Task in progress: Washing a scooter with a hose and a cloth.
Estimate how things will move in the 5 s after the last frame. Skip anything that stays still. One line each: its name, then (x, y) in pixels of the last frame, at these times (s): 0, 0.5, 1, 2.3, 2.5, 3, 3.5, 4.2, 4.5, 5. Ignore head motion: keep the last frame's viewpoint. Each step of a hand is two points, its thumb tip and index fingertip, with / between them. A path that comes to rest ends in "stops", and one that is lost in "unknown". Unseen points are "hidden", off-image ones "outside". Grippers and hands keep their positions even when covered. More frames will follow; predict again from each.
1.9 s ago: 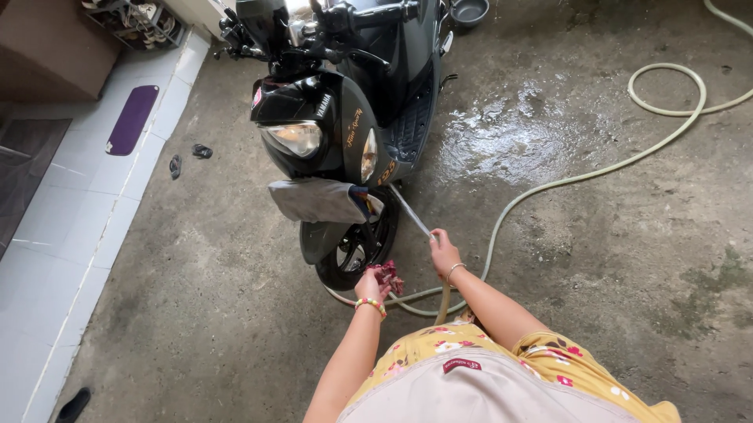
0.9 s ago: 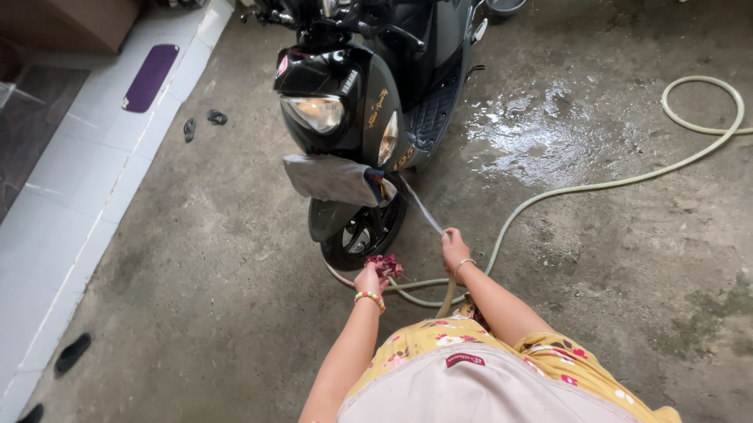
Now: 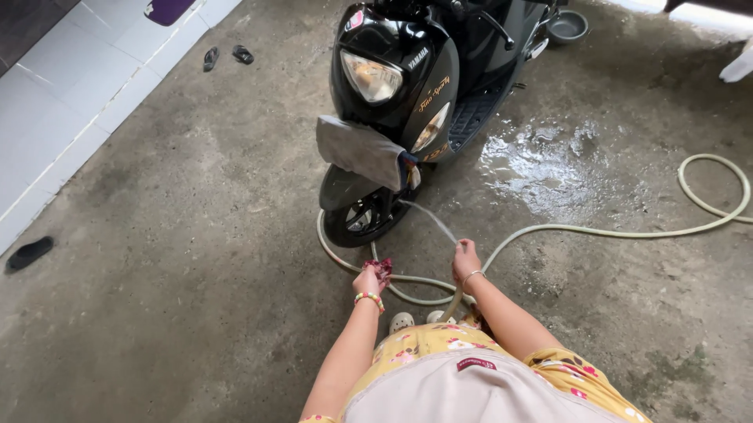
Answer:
pale green garden hose: (454, 303) (454, 288) (460, 287) (427, 320) (438, 325) (434, 391) (389, 373) (326, 347) (330, 307) (326, 273)
red and white cloth: (380, 270) (387, 256) (389, 253) (360, 284) (361, 287) (346, 336) (300, 343) (213, 339) (219, 295) (236, 228)
left hand: (374, 261)/(381, 261) (381, 248)/(387, 249) (383, 247)/(390, 247) (356, 280)/(361, 279) (356, 285)/(361, 282) (336, 336)/(341, 331) (290, 349)/(294, 339) (212, 352)/(212, 345) (214, 303)/(215, 296) (229, 239)/(233, 231)
right hand: (457, 242)/(458, 239) (461, 229)/(463, 224) (463, 227)/(465, 223) (419, 260)/(423, 255) (432, 269)/(434, 264) (414, 325)/(416, 317) (374, 305)/(380, 293) (325, 275)/(337, 267) (341, 237)/(352, 231) (328, 217)/(338, 211)

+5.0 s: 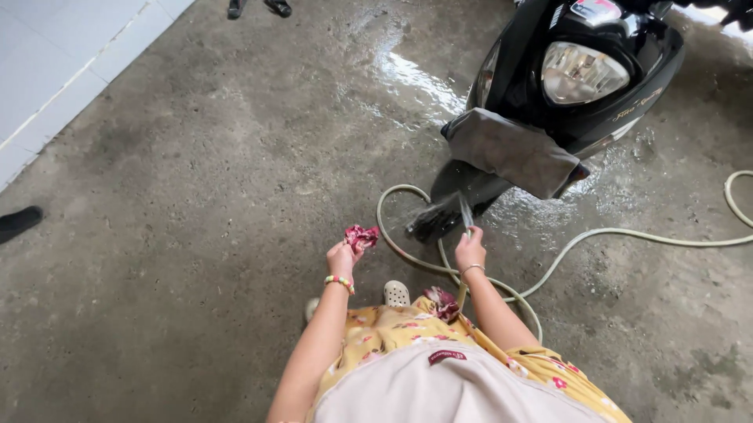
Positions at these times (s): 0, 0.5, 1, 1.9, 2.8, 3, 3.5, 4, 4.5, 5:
pale green garden hose: (462, 294) (446, 262) (356, 200) (387, 85) (354, 9) (349, 12) outside (426, 8) outside outside
red and white cloth: (360, 239) (318, 182) (278, 140) (339, 16) outside outside outside outside outside outside
left hand: (352, 250)/(357, 242) (309, 192)/(314, 185) (269, 149)/(272, 144) (326, 25)/(331, 20) outside outside outside outside outside outside
right hand: (465, 232)/(473, 225) (421, 214)/(431, 204) (381, 155)/(391, 153) (444, 50)/(455, 52) outside outside outside outside outside outside

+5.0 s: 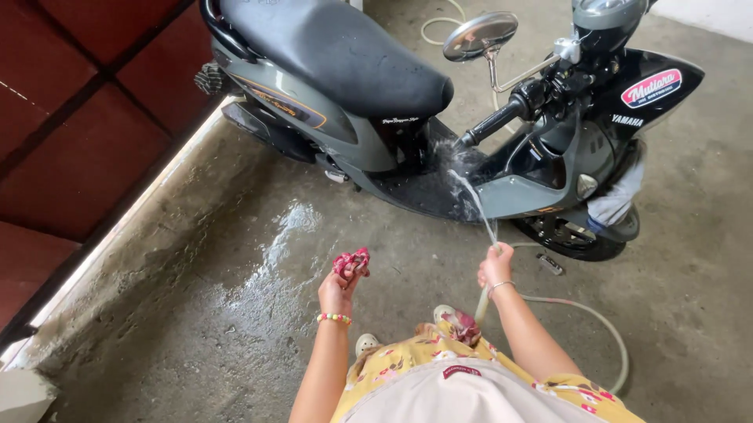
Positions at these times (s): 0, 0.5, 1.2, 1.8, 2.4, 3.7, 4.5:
pale green garden hose: (482, 304) (463, 306) (461, 302) (420, 282) (346, 212) (206, 157) (212, 138)
red and white cloth: (351, 262) (339, 264) (348, 273) (306, 288) (239, 243) (92, 169) (86, 99)
left hand: (345, 282)/(345, 274) (333, 283)/(334, 271) (341, 286)/(344, 269) (307, 305)/(305, 289) (240, 259)/(237, 245) (86, 184)/(88, 174) (77, 110)/(81, 103)
right hand: (490, 247)/(494, 244) (458, 250)/(461, 243) (451, 243)/(454, 238) (405, 215)/(411, 206) (319, 164)/(323, 157) (208, 101)/(216, 100) (219, 100)/(227, 102)

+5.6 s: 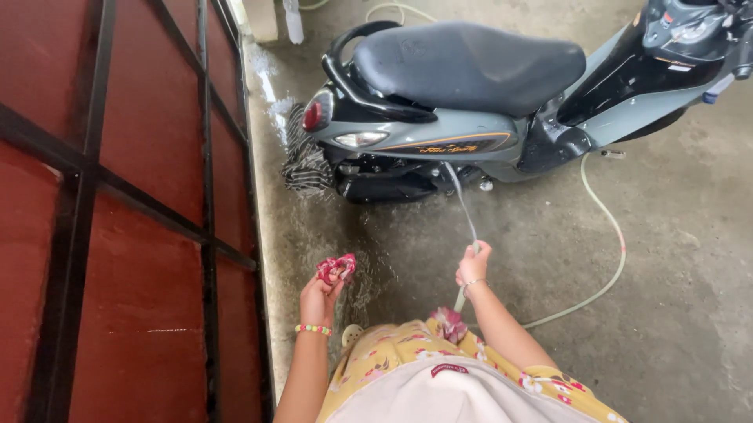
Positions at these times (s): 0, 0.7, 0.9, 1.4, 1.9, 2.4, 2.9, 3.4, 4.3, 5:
pale green garden hose: (460, 301) (471, 339) (463, 341) (392, 312) (370, 295) (371, 292) (371, 294) (369, 293) (372, 289) (367, 287)
red and white cloth: (337, 268) (384, 293) (382, 290) (309, 266) (302, 259) (317, 253) (313, 257) (313, 257) (319, 258) (322, 260)
left hand: (329, 285)/(332, 273) (374, 309)/(377, 296) (371, 306)/(375, 295) (300, 282)/(307, 270) (290, 273)/(296, 263) (304, 266)/(311, 257) (301, 269)/(308, 261) (300, 270)/(307, 261) (306, 271)/(314, 260) (308, 271)/(318, 260)
right hand: (470, 245)/(475, 242) (475, 278)/(474, 273) (464, 283)/(465, 278) (407, 251)/(416, 251) (391, 234)/(400, 235) (391, 237)/(400, 238) (390, 238)/(400, 241) (391, 236)/(400, 239) (393, 232)/(400, 234) (389, 230)/(396, 232)

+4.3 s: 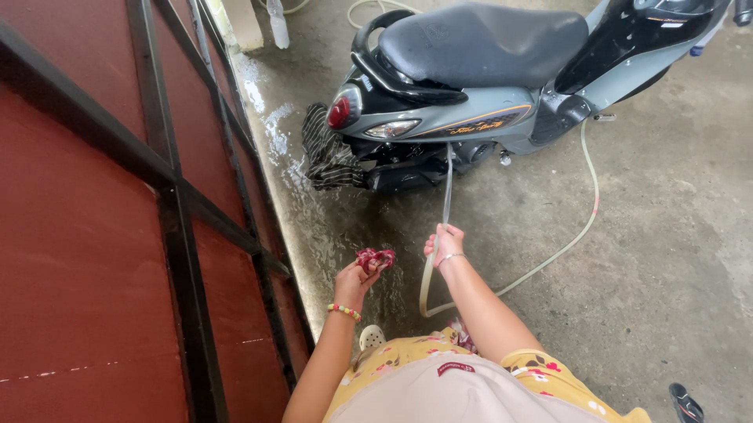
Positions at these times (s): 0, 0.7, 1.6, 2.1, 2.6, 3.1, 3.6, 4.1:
right hand: (438, 223)/(445, 224) (435, 221)/(440, 222) (439, 217)/(442, 219) (438, 225)/(439, 230) (442, 238)/(445, 237) (446, 217)/(448, 220) stops

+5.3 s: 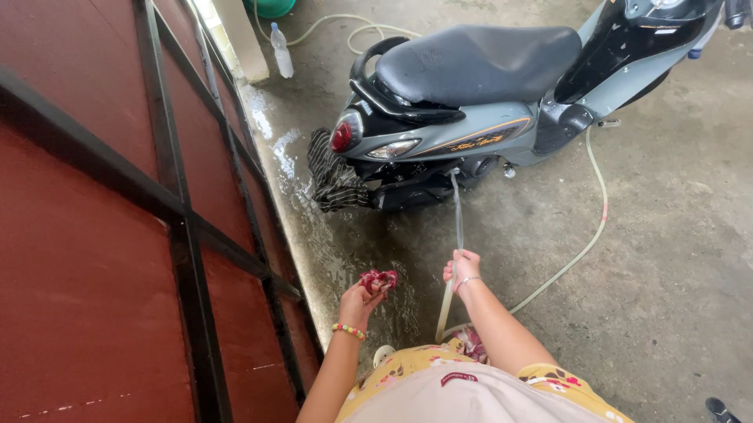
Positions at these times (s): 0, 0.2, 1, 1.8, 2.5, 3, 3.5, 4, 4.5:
pale green garden hose: (446, 305) (446, 304) (444, 293) (437, 287) (527, 267) (551, 289) (543, 243) (508, 134) (533, 139)
red and white cloth: (378, 281) (377, 280) (376, 281) (381, 275) (424, 278) (497, 219) (488, 160) (447, 53) (433, 64)
left hand: (369, 294)/(375, 283) (368, 294)/(374, 283) (366, 294)/(372, 283) (372, 289)/(378, 277) (418, 287)/(421, 276) (493, 220)/(494, 211) (489, 152)/(488, 151) (445, 37)/(447, 34) (455, 81)/(449, 83)
right hand: (454, 248)/(455, 251) (457, 247)/(458, 251) (447, 236)/(455, 235) (423, 223)/(428, 219) (553, 196)/(556, 194) (533, 218)/(531, 213) (514, 181)/(509, 175) (494, 81)/(490, 74) (504, 89)/(496, 85)

